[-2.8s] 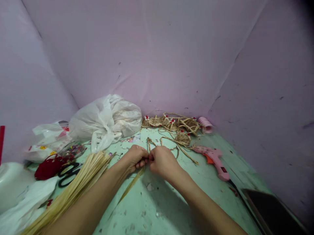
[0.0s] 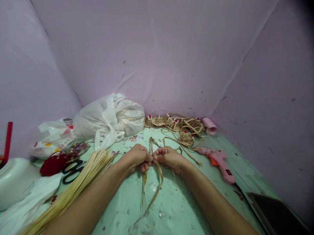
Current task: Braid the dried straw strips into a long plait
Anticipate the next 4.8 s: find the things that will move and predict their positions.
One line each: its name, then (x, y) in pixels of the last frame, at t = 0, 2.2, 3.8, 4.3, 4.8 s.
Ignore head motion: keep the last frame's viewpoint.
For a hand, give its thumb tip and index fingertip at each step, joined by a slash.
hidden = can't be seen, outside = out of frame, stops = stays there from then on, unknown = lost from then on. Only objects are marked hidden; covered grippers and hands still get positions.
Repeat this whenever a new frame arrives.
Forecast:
narrow dried straw strip: hidden (92, 214) (125, 162) (167, 183) (169, 196)
right hand: (154, 159)/(155, 159) (100, 201)/(104, 191) (146, 144)/(146, 144) (167, 164)/(158, 159) (169, 176)/(175, 181)

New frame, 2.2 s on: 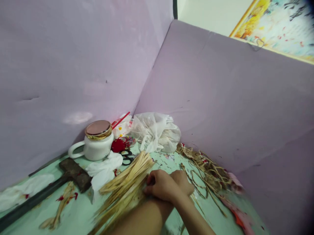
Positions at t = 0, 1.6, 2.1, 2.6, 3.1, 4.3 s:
narrow dried straw strip: (137, 199) (189, 174) (199, 211) (204, 224) (205, 187) hidden
right hand: (146, 192)/(148, 186) (213, 170)/(204, 169) (202, 194)/(192, 185) (205, 205)/(209, 214) (206, 182)/(203, 186) (190, 183)/(187, 187)

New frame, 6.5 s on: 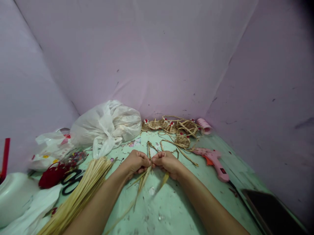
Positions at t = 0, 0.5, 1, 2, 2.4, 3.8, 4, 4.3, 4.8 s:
narrow dried straw strip: (132, 205) (137, 206) (135, 206) (132, 207) (133, 207) hidden (172, 188) (174, 181) (169, 183)
right hand: (152, 162)/(153, 164) (152, 164)/(153, 165) (154, 165)/(154, 163) (157, 167)/(156, 169) (152, 172)/(152, 174) (154, 166)/(155, 167) (152, 167)/(155, 167) (150, 163)/(154, 168) (150, 169)/(155, 170)

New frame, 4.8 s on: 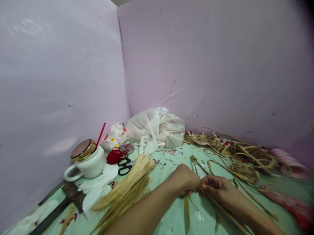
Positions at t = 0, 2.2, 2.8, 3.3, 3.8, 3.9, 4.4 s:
narrow dried straw strip: (228, 215) hidden outside (224, 230) outside outside (207, 228)
left hand: (197, 189)/(198, 188) (202, 188)/(198, 185) (199, 186)/(197, 187) (201, 198)/(199, 190) (219, 216)/(215, 207) (213, 201)/(209, 198) (198, 181)/(200, 187)
right hand: (199, 186)/(204, 190) (202, 184)/(208, 195) (201, 185)/(204, 189) (197, 186)/(203, 189) (203, 189)/(204, 189) (204, 190)/(206, 191) (197, 182)/(197, 186)

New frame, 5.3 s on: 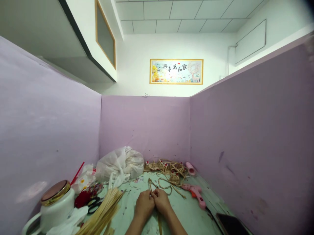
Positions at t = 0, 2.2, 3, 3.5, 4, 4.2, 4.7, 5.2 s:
wide dried straw strip: hidden hidden hidden outside outside outside (147, 211) (167, 207)
left hand: (150, 197)/(153, 198) (151, 197)/(149, 197) (150, 200)/(149, 200) (153, 200)/(152, 200) (155, 203)/(154, 202) (154, 204)/(153, 201) unknown
right hand: (153, 193)/(152, 198) (149, 202)/(151, 204) (151, 198)/(152, 200) (158, 194)/(158, 196) outside/(114, 232) outside (129, 180)/(129, 185) (160, 183)/(158, 183)

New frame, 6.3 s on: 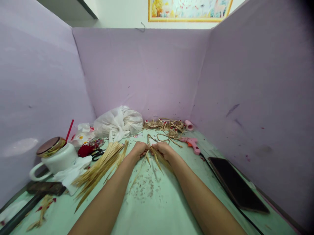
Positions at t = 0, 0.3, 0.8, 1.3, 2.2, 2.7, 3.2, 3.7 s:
wide dried straw strip: (164, 162) (165, 163) hidden hidden (167, 166) (159, 157) (161, 176) (149, 178)

